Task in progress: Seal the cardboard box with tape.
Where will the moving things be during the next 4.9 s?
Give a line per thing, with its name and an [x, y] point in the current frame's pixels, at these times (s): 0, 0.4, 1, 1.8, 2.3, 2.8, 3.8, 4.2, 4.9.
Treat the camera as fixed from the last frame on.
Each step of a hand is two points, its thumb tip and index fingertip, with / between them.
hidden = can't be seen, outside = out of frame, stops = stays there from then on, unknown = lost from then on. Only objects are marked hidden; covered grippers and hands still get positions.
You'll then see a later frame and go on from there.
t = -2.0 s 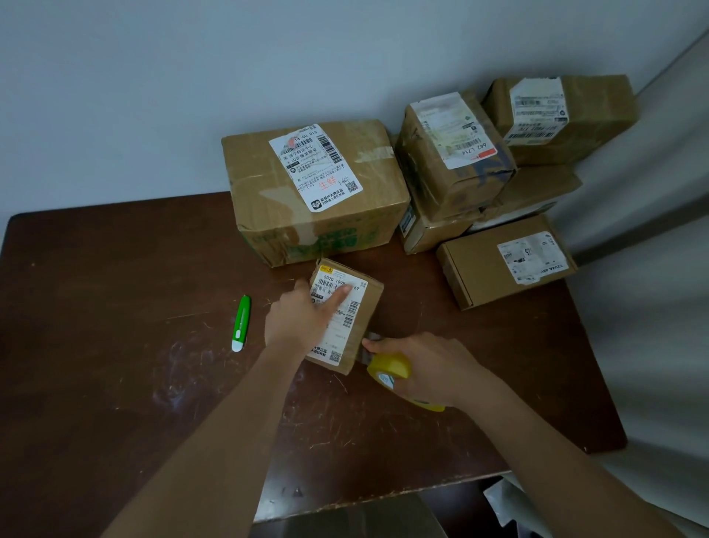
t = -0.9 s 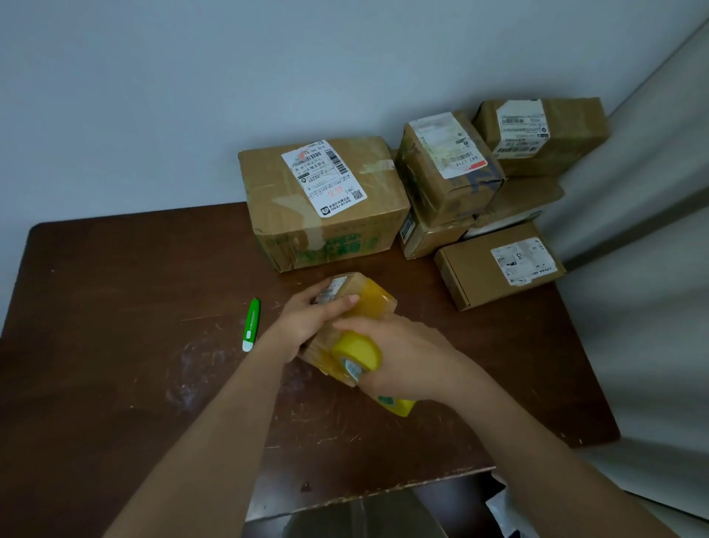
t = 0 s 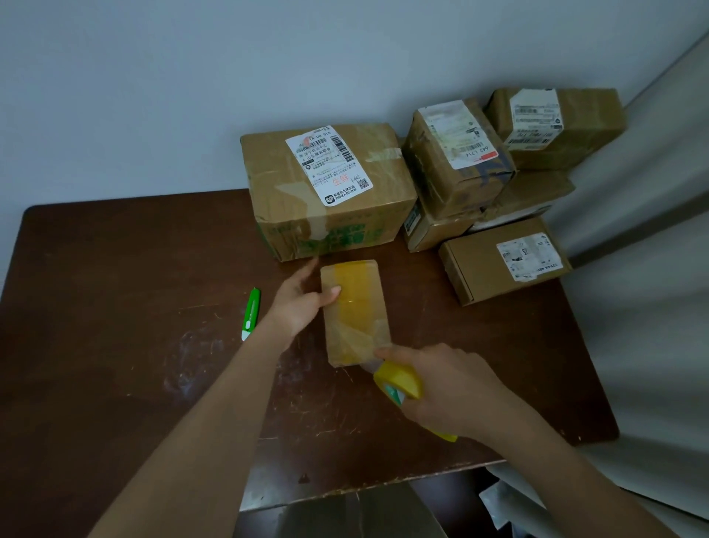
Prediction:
small cardboard box: [354, 313] [368, 316] [363, 316] [362, 317] [361, 317] [371, 316] [343, 320] [331, 333] [354, 340]
yellow tape roll: [405, 390] [419, 365] [426, 336] [425, 343] [415, 342] [411, 345] [340, 362] [401, 386] [419, 386]
left hand: [339, 289]/[323, 259] [381, 277]/[368, 265] [378, 281]/[377, 267] [378, 282]/[378, 266] [377, 282]/[358, 251] [376, 283]/[324, 270] [369, 295]/[329, 265] [352, 298]/[322, 270] [374, 290]/[369, 270]
right hand: [393, 391]/[366, 330] [417, 367]/[379, 320] [432, 347]/[386, 308] [437, 357]/[393, 319] [429, 353]/[401, 323] [427, 360]/[399, 326] [335, 369]/[309, 327] [394, 390]/[356, 336] [419, 398]/[388, 359]

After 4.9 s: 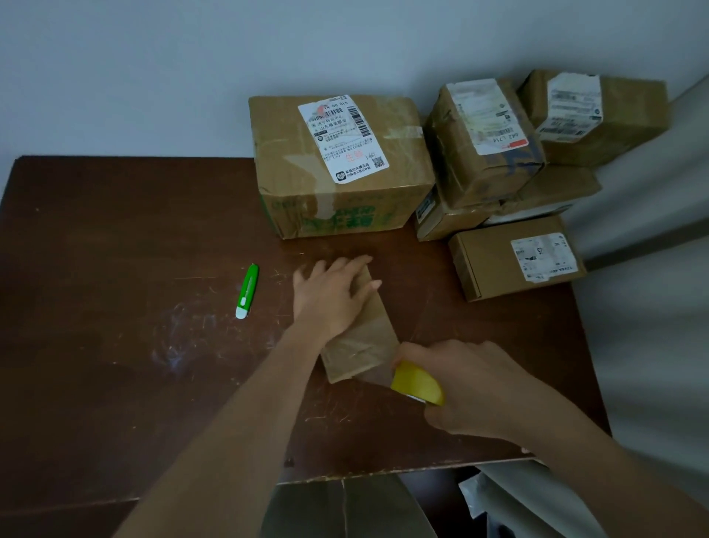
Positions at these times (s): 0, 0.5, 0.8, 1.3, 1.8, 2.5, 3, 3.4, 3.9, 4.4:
small cardboard box: [352, 327] [353, 327] [352, 326] [353, 325] [362, 329] [352, 338] [317, 352] [294, 341] [293, 363] [293, 363]
yellow tape roll: [418, 384] [428, 345] [426, 337] [421, 335] [417, 339] [428, 362] [390, 385] [347, 367] [366, 345] [365, 343]
left hand: [378, 278]/[374, 256] [383, 286]/[375, 264] [383, 285]/[374, 264] [382, 285]/[375, 263] [375, 282]/[361, 263] [377, 314]/[332, 270] [341, 326]/[318, 278] [307, 314]/[278, 282] [266, 298]/[244, 306] [249, 307]/[238, 319]
right hand: [417, 396]/[388, 352] [431, 355]/[384, 324] [434, 353]/[389, 325] [433, 354]/[393, 329] [419, 355]/[387, 330] [424, 370]/[400, 320] [401, 376]/[360, 328] [381, 348]/[342, 317] [408, 345]/[381, 302] [416, 321]/[379, 276]

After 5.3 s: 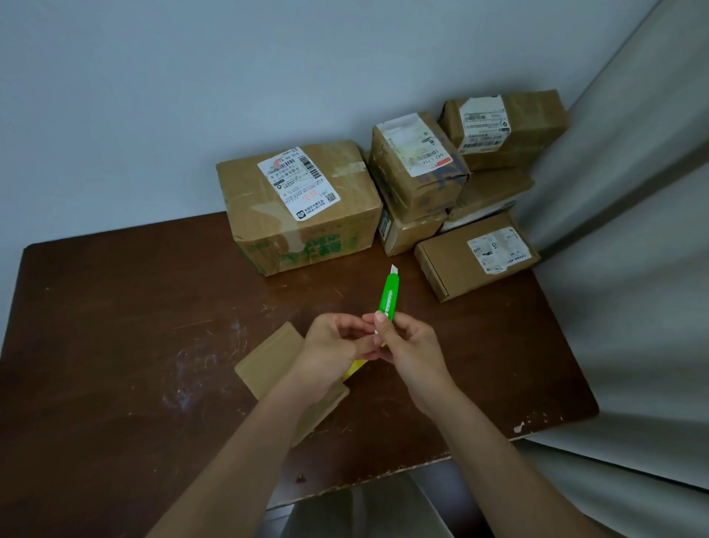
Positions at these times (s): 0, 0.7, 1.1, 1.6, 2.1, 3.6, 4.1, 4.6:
small cardboard box: [282, 372] [298, 388] [297, 388] [317, 402] [317, 402] [317, 402] [317, 402] [347, 415]
yellow tape roll: [356, 367] [356, 367] [386, 312] [393, 318] [389, 313] [390, 310] [384, 301] [383, 293]
green utility knife: [389, 297] [397, 319] [407, 306] [408, 311] [407, 359] [459, 349] stops
left hand: [382, 342]/[381, 336] [314, 335]/[306, 327] [309, 345]/[306, 350] [367, 336]/[373, 331] [370, 324]/[380, 317] [363, 323]/[374, 310] [367, 349]/[373, 318] [395, 389]/[373, 332]
right hand: [377, 314]/[363, 318] [387, 315]/[366, 319] [395, 309]/[379, 313] [397, 315]/[383, 324] [402, 366]/[405, 383] [368, 324]/[371, 321] [366, 330]/[366, 320] [370, 327]/[372, 314]

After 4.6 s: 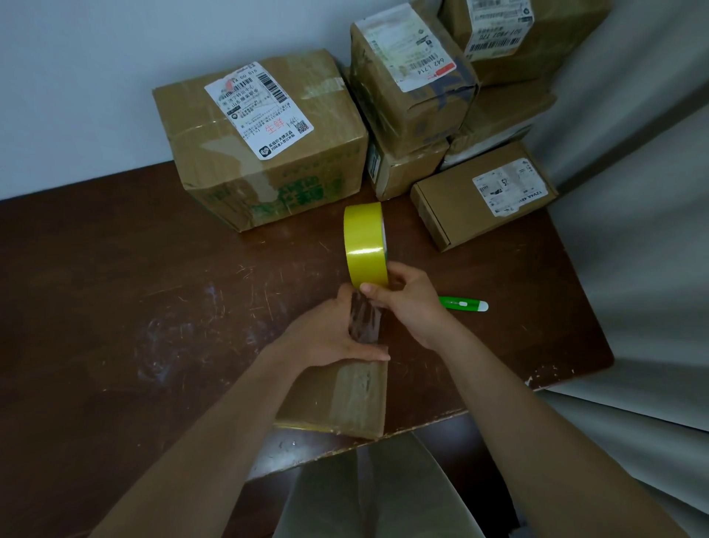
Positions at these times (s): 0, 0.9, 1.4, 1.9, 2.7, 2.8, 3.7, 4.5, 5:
small cardboard box: [335, 388] [338, 394] [325, 361] [326, 359] [326, 359] [326, 359] [326, 359] [326, 359] [340, 352]
yellow tape roll: [366, 245] [374, 247] [406, 240] [443, 216] [627, 226] [626, 223] [554, 245] [562, 268] [562, 268]
left hand: [391, 354]/[365, 290] [384, 364]/[352, 324] [373, 337]/[335, 316] [399, 288]/[375, 284] [550, 278]/[558, 285] [556, 278]/[566, 284] [514, 311]/[524, 316] [492, 322]/[492, 337] [335, 325]/[311, 312]
right hand: [360, 286]/[361, 271] [366, 291]/[366, 277] [390, 283]/[390, 271] [428, 262]/[426, 251] [610, 244]/[576, 229] [594, 255]/[585, 233] [527, 282]/[553, 274] [528, 311]/[563, 299] [426, 345]/[417, 347]

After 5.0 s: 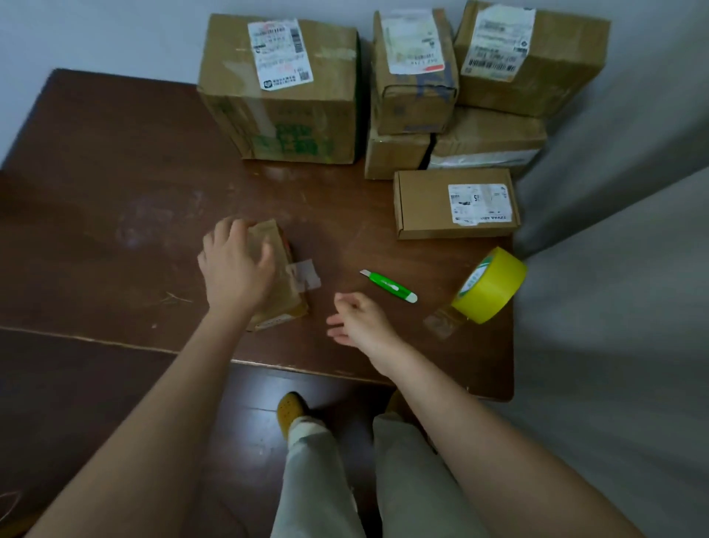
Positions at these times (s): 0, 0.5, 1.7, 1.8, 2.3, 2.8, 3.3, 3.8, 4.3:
small cardboard box: [269, 277] [249, 230] [247, 241] [245, 240] [246, 242] [244, 241] [245, 238] [248, 238] [253, 238]
left hand: [263, 239]/[252, 224] [222, 184]/[219, 162] [230, 267]/[231, 255] [230, 266]/[232, 259] [229, 265]/[230, 261] [235, 265]/[235, 256] [241, 258]/[238, 253] [244, 252]/[243, 250] [253, 245]/[246, 233]
right hand: [336, 295]/[333, 300] [226, 242]/[261, 228] [239, 276]/[256, 254] [238, 280]/[257, 250] [246, 272]/[253, 267] [245, 269]/[240, 262] [252, 258]/[250, 254] [263, 249]/[260, 248] [274, 246]/[274, 246]

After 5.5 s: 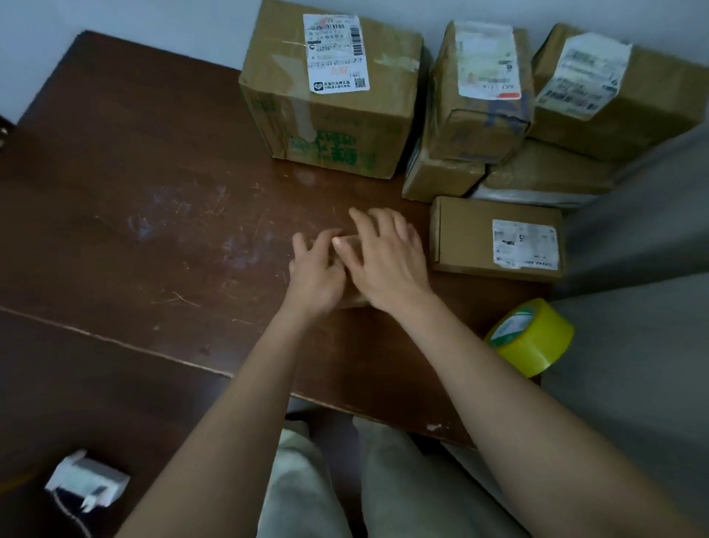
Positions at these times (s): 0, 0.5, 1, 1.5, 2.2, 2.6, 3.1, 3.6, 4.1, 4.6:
small cardboard box: [349, 272] [348, 275] [355, 276] [344, 268] [115, 254] outside outside outside outside [46, 23]
left hand: [341, 249]/[337, 230] [317, 249]/[318, 253] [320, 249]/[320, 257] [286, 229]/[296, 246] outside/[41, 205] outside outside outside outside outside/[32, 34]
right hand: [343, 236]/[358, 218] [349, 216]/[364, 236] [365, 224]/[373, 234] [359, 300]/[349, 224] [167, 189]/[183, 218] [101, 173]/[70, 228] outside outside [4, 44]/[39, 64] [46, 54]/[89, 65]

